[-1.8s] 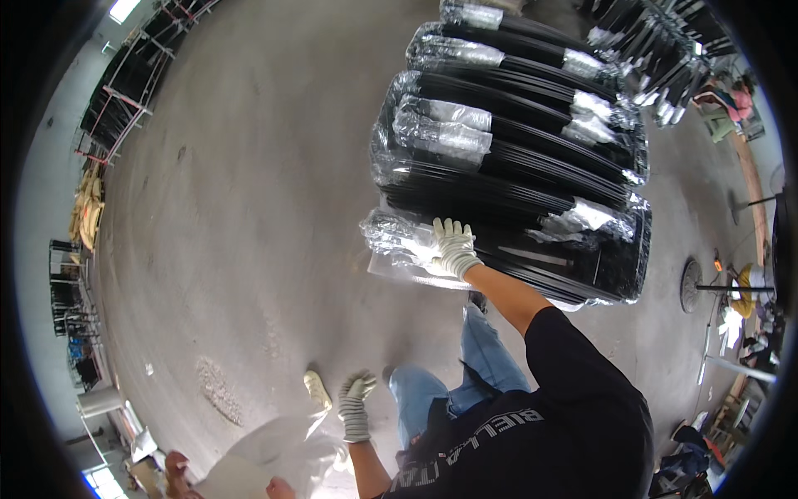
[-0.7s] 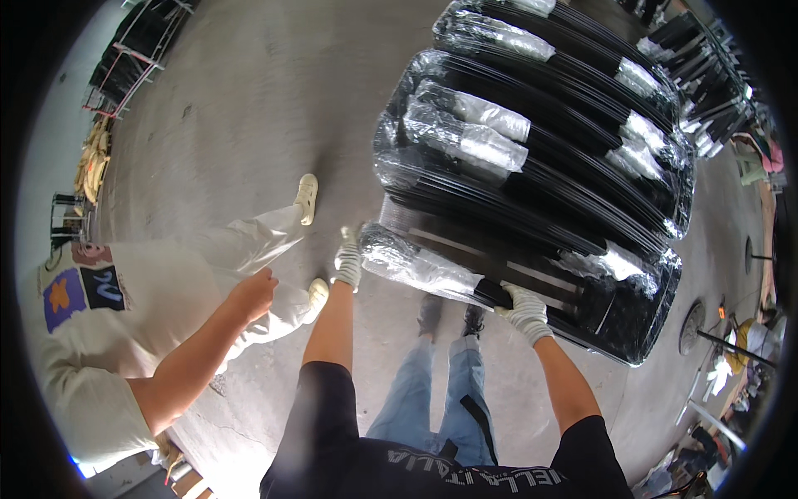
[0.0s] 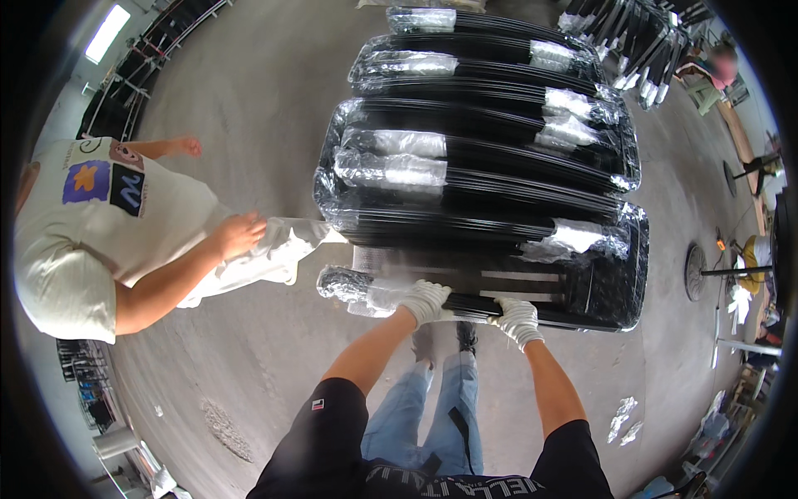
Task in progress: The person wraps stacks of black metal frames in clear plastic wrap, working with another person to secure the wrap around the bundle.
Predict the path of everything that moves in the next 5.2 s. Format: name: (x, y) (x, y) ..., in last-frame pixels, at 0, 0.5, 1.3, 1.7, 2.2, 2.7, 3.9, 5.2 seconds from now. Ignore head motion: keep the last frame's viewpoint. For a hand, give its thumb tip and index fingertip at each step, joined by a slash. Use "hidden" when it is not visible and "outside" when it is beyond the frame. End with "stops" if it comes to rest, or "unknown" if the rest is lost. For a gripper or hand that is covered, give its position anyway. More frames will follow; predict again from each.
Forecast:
bundle of black U-shaped metal frames with plastic-wrapped ends: (536, 313) (545, 315) (533, 312) (527, 313) (524, 314) (522, 313) (529, 315) (574, 321)
left hand: (454, 317)/(445, 293) (453, 319)/(445, 296) (447, 303)/(450, 285) (365, 183)/(354, 156) (368, 191)/(366, 161) (378, 198)/(373, 158) (367, 195)/(354, 168) (606, 203)/(597, 215)
right hand: (488, 319)/(497, 304) (509, 323)/(518, 309) (459, 312)/(459, 307) (447, 310)/(447, 306) (438, 310)/(440, 304) (437, 305)/(437, 303) (428, 304)/(430, 302) (593, 311)/(592, 319)

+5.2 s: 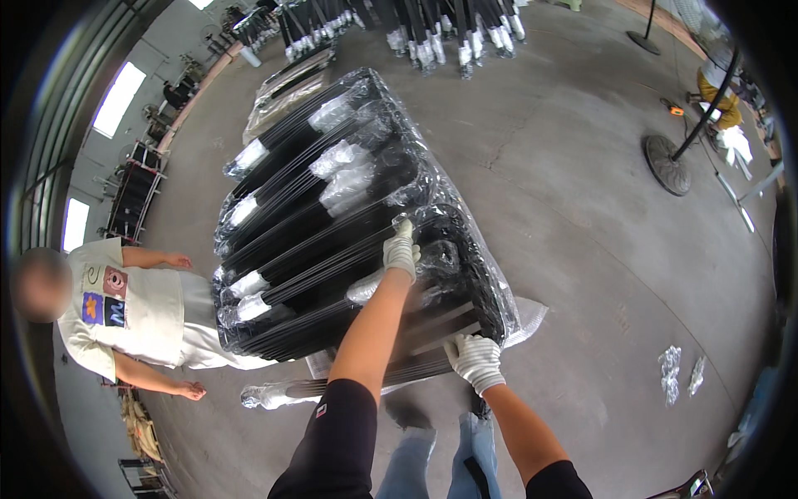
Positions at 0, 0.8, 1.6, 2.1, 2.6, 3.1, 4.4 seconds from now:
bundle of black U-shaped metal frames with plastic-wrapped ends: (426, 363) (428, 365) (429, 366) (426, 365) (405, 359) (411, 357) (425, 348)
left hand: (406, 222)/(410, 237) (421, 232)/(423, 239) (418, 235)/(404, 198) (412, 219)/(419, 203) (411, 197)/(420, 200) (405, 175)/(410, 178) (453, 255)/(453, 255)
right hand: (449, 342)/(462, 348) (448, 346)/(461, 348) (451, 345)/(462, 348) (449, 346)/(461, 346) (442, 219)/(450, 194) (428, 208)/(429, 204) (452, 220)/(448, 201)

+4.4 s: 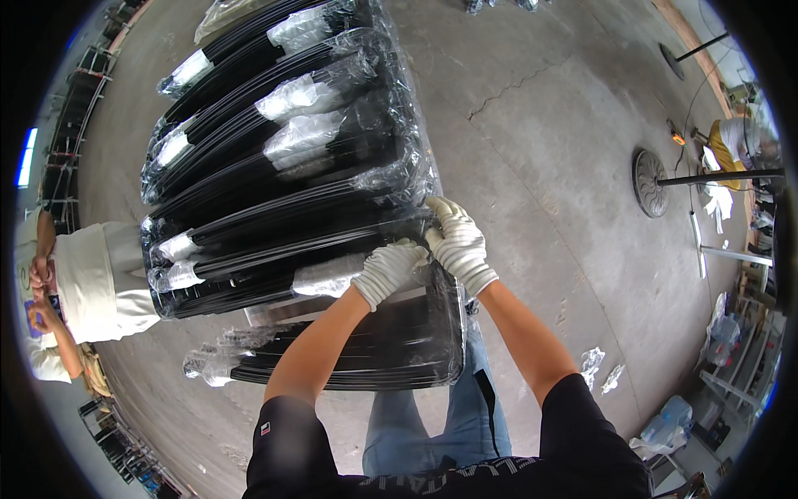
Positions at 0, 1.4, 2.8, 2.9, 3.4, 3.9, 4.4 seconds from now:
bundle of black U-shaped metal frames with plastic-wrapped ends: (380, 374) (365, 382) (353, 390) (363, 391) (379, 389) (378, 387) (374, 384)
left hand: (420, 262)/(420, 260) (430, 265)/(427, 266) (407, 259)/(400, 249) (402, 254)/(398, 243) (395, 268)/(399, 253) (400, 218)/(396, 214) (401, 243)/(398, 218)
right hand: (430, 228)/(431, 201) (421, 246)/(422, 218) (406, 253)/(404, 222) (398, 252)/(397, 221) (413, 247)/(404, 213) (416, 243)/(405, 207) (410, 238)/(405, 201)

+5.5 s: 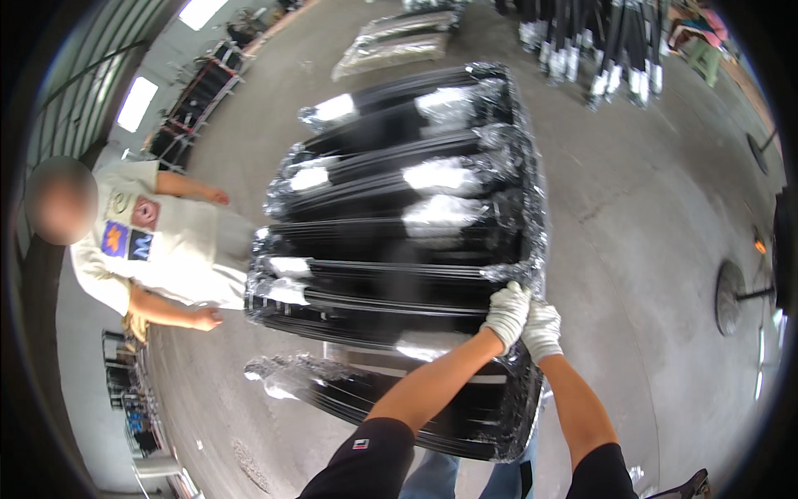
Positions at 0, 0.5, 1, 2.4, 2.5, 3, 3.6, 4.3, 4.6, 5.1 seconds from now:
bundle of black U-shaped metal frames with plastic-wrapped ends: (424, 432) (408, 456) (395, 458) (399, 464) (399, 465) (478, 425) (541, 418) (539, 407) (567, 381) (538, 393)
left hand: (524, 293)/(516, 292) (518, 318)/(513, 304) (520, 318)/(514, 306) (519, 318)/(515, 302) (519, 318)/(516, 302) (514, 316)/(516, 301) (512, 323)/(511, 300) (526, 328)/(519, 307) (525, 296)/(519, 288) (497, 225)/(482, 208)
right hand: (522, 303)/(523, 301) (527, 314)/(524, 298) (529, 314)/(527, 301) (523, 313)/(529, 301) (524, 313)/(529, 301) (516, 318)/(522, 303) (531, 334)/(546, 311) (533, 343)/(553, 321) stops

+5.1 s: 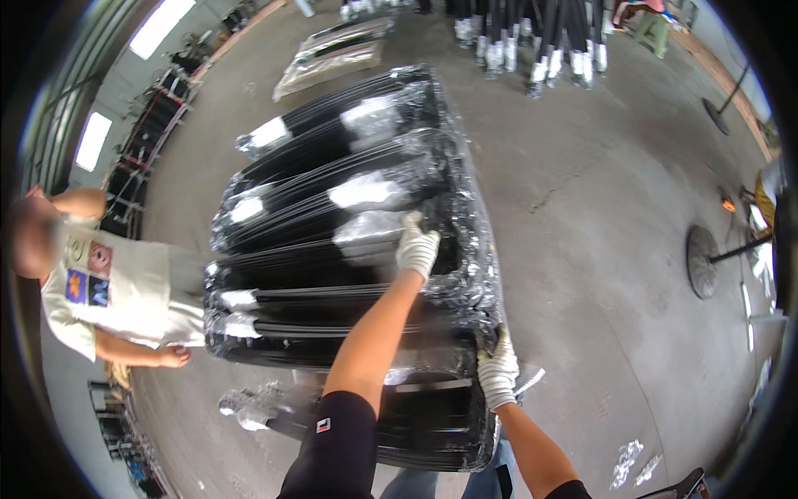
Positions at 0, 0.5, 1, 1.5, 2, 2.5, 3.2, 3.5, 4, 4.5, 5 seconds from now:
bundle of black U-shaped metal frames with plastic-wrapped ends: (399, 452) outside outside outside hidden hidden hidden hidden hidden hidden hidden
left hand: (435, 230)/(418, 215) (456, 304)/(429, 271) (430, 444)/(428, 431) (378, 427)/(381, 423) (319, 459)/(326, 460) (267, 401)/(277, 386) (168, 471)/(161, 427) (146, 456)/(140, 413) (172, 450)/(171, 419) (176, 399)/(166, 366) (265, 423)/(255, 393)
right hand: (487, 352)/(506, 324) (490, 346)/(513, 318) (472, 423)/(483, 400) (477, 446)/(479, 436) outside/(405, 489) unknown

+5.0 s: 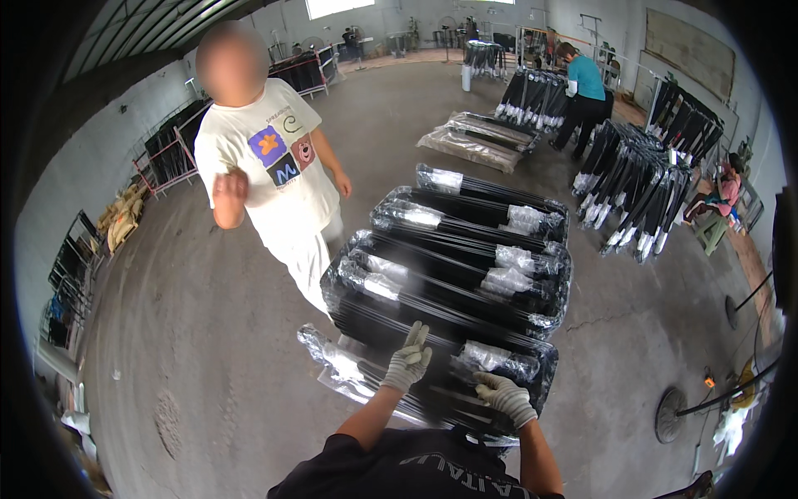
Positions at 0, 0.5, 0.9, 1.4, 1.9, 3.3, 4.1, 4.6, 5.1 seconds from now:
bundle of black U-shaped metal frames with plastic-wrapped ends: (439, 412) (439, 412) (439, 412) (502, 395) (512, 394) (472, 400) (446, 419) stops
left hand: (417, 348)/(419, 326) (417, 354)/(422, 339) (434, 362)/(436, 348) (443, 373)/(448, 361) (491, 369)/(495, 362) (459, 400)/(466, 391) (513, 440)/(514, 431) (520, 444)/(522, 436) (520, 441)/(522, 435)
right hand: (479, 389)/(478, 376) (491, 423)/(494, 411) (485, 431)/(497, 410) (487, 441)/(490, 430) (497, 415)/(495, 413) (543, 322)/(545, 314) (553, 285)/(552, 288) (542, 314)/(539, 316) (533, 326)/(531, 323)

